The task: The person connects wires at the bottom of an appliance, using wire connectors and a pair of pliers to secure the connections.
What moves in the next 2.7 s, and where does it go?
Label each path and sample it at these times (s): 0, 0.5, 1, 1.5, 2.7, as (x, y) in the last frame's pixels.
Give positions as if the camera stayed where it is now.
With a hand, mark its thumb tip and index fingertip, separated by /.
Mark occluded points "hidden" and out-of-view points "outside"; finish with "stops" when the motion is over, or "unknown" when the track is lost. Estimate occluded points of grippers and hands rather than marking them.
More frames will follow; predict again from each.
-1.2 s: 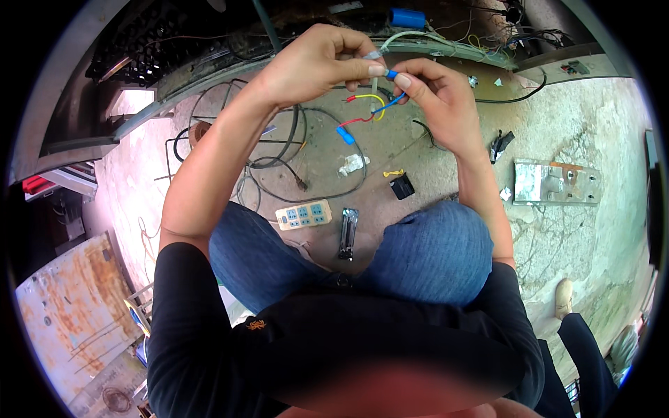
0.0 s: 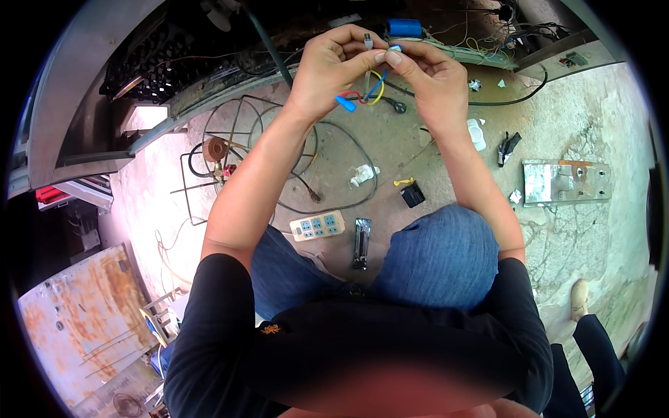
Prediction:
thin blue wire with clear connector: (368, 42) (378, 33) (361, 14) (349, 8) (294, 9)
left hand: (382, 54)/(379, 46) (383, 49)/(381, 49) (369, 26)/(373, 27) (355, 15)/(364, 15) (290, 7)/(301, 7)
right hand: (392, 53)/(389, 44) (401, 47)/(394, 40) (381, 81)/(377, 75) (350, 109)/(343, 88) (370, 99)/(365, 87)

